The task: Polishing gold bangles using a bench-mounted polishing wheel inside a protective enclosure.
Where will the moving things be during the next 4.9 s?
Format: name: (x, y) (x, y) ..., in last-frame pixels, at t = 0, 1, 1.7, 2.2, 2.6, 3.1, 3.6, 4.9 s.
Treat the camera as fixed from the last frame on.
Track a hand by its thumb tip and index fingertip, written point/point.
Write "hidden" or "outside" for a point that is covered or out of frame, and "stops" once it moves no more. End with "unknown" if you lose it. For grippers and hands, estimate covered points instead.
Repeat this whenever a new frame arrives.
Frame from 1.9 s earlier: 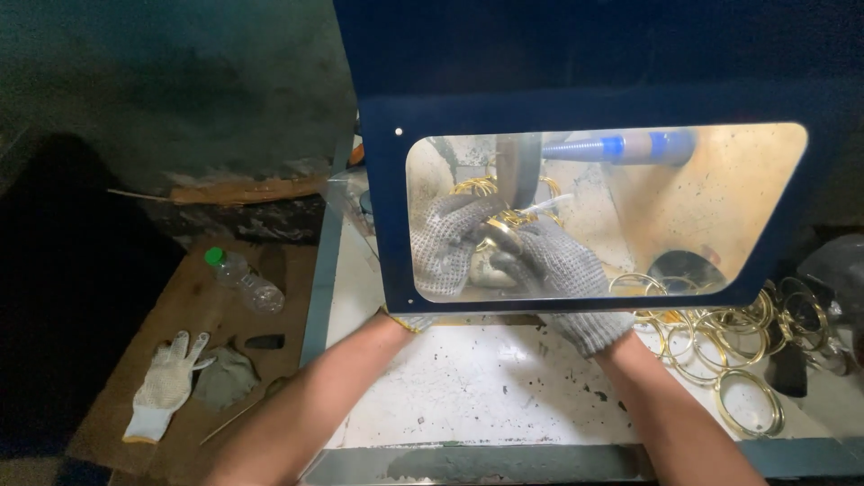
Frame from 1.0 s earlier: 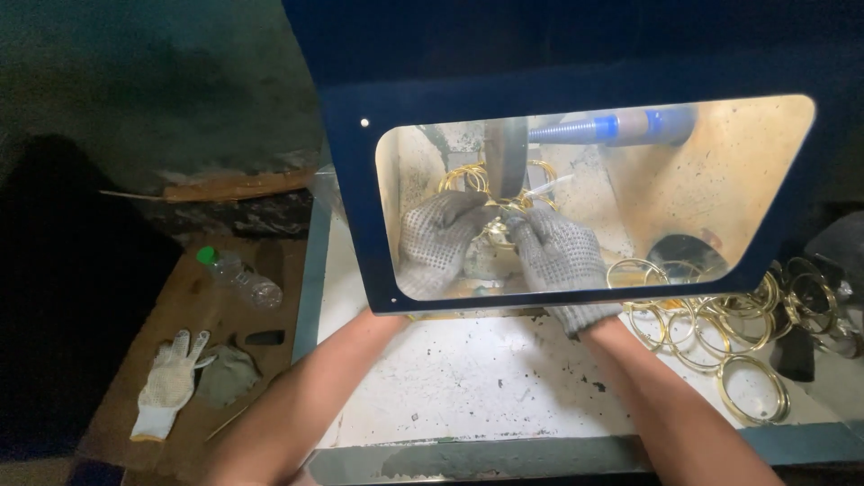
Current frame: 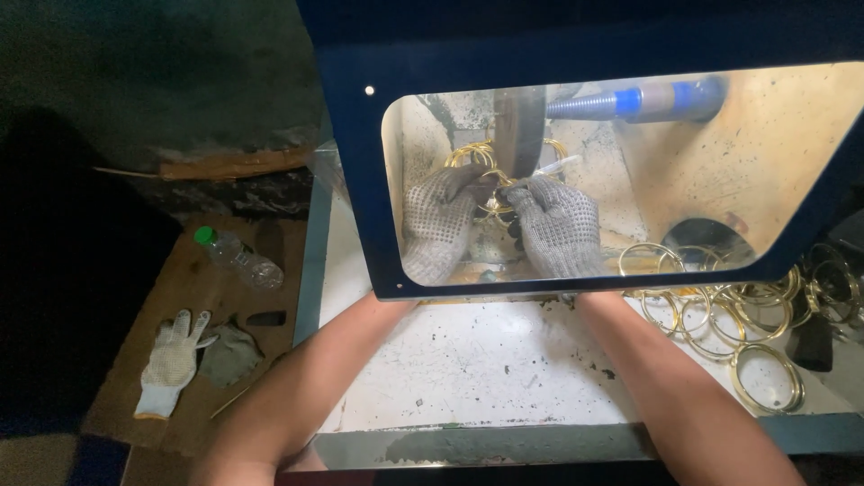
left hand: (469, 190)/(485, 168) (460, 194)/(467, 171) (444, 192)/(454, 167) (467, 192)/(480, 163) (480, 184)/(484, 159) (496, 197)/(499, 172) (504, 186)/(499, 166) (430, 271)/(436, 261)
right hand: (514, 183)/(513, 191) (506, 187)/(503, 200) (514, 184)/(512, 195) (508, 182)/(507, 202) (514, 186)/(514, 210) (522, 201)/(522, 184) (519, 183)/(526, 181) (519, 182)/(517, 185)

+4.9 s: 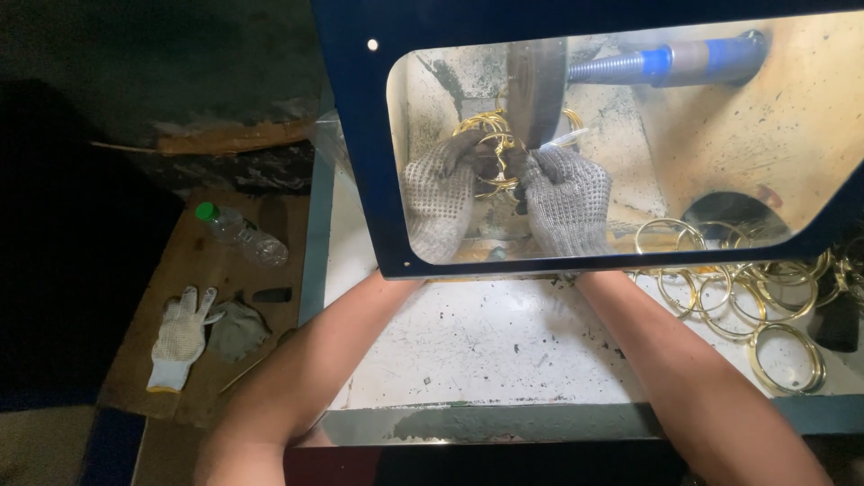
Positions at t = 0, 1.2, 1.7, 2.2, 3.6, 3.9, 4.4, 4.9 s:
gold bangle: (499, 159) (499, 162) (513, 176) (517, 184) (496, 166) (495, 163) (505, 167) (517, 182)
left hand: (432, 250)/(438, 239) (485, 244)/(471, 213) (507, 201)/(500, 147) (470, 191)/(482, 175) (457, 202)/(471, 183) (457, 187)/(471, 175) (449, 172)/(478, 150) (513, 226)/(488, 162)
right hand: (526, 156)/(524, 160) (523, 154)/(526, 153) (526, 179)/(531, 160) (528, 179)/(535, 162) (519, 159)/(522, 157) (507, 166)/(509, 163) (514, 178)/(520, 179) (518, 195)/(537, 163)

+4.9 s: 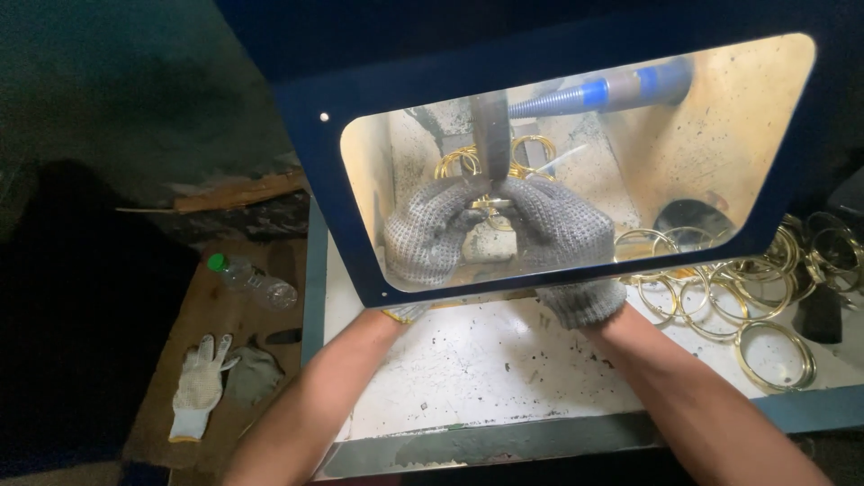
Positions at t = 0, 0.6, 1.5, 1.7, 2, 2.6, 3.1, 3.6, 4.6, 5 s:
gold bangle: (493, 204) (491, 198) (481, 201) (476, 196) (474, 195) (481, 193) (493, 199) (486, 198) (471, 198) (471, 195)
left hand: (496, 244)/(467, 188) (468, 198)/(467, 184) (458, 205)/(454, 186) (455, 193)/(456, 167) (459, 187)/(460, 164) (454, 203)/(455, 189) (485, 203)/(479, 189) (482, 180)/(477, 172) (451, 178)/(452, 170) (457, 175)/(464, 163)
right hand: (492, 215)/(504, 185) (501, 187)/(509, 181) (486, 182)/(492, 180) (487, 183)/(493, 180) (495, 185)/(502, 184) (488, 204)/(495, 197) (498, 203)/(517, 178) (504, 185)/(515, 176) (494, 186)/(498, 188) (491, 187)/(490, 193)

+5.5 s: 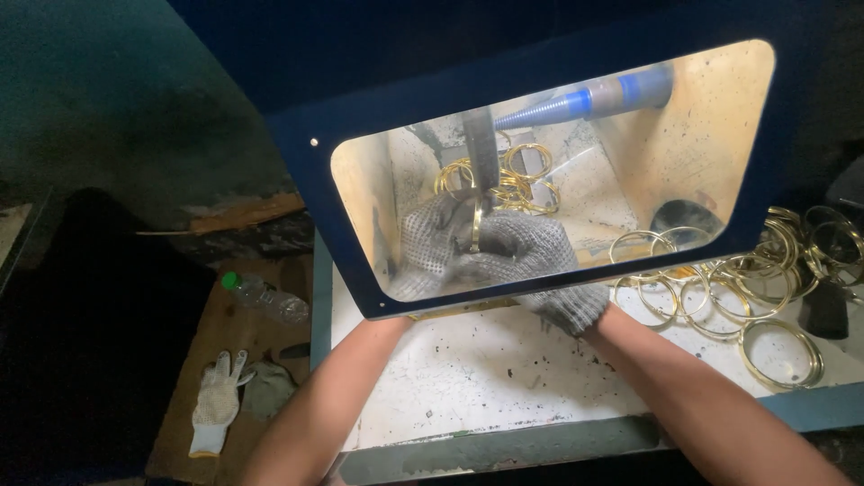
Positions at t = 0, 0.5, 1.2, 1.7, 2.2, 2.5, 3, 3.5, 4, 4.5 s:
gold bangle: (477, 224) (483, 220) (487, 218) (490, 216) (491, 212) (490, 210) (490, 216) (493, 213) (490, 211) (480, 214)
left hand: (462, 200)/(467, 183) (478, 197)/(479, 185) (466, 200)/(480, 194) (473, 202)/(478, 207) (473, 205)/(479, 205) (473, 207)/(477, 211) (476, 203)/(479, 205) (481, 199)/(483, 197) (483, 205)/(483, 201) (463, 212)/(471, 196)
right hand: (443, 259)/(451, 236) (454, 241)/(458, 223) (454, 227)/(468, 214) (470, 234)/(486, 221) (466, 228)/(487, 224) (470, 228)/(489, 220) (470, 229)/(491, 210) (470, 235)/(495, 216) (462, 232)/(490, 221) (439, 243)/(454, 223)

